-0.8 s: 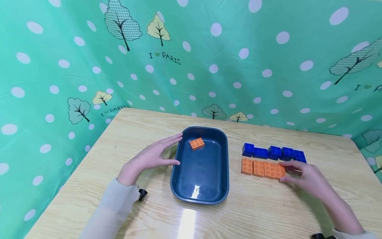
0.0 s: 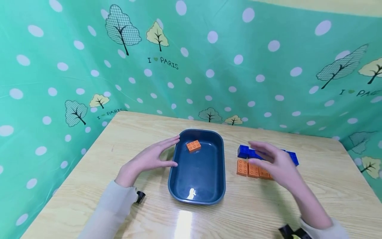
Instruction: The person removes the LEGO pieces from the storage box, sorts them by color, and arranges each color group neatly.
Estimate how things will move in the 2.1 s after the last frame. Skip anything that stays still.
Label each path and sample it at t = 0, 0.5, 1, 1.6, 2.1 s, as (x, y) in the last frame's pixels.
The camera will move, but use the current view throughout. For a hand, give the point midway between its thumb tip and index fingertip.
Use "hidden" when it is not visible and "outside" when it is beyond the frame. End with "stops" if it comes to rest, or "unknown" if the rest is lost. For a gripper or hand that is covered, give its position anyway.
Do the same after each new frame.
orange LEGO brick: (193, 146) (193, 146) (189, 145) (187, 148) (188, 140)
right hand: (248, 152) (194, 140) (186, 145) (185, 149) (187, 141)

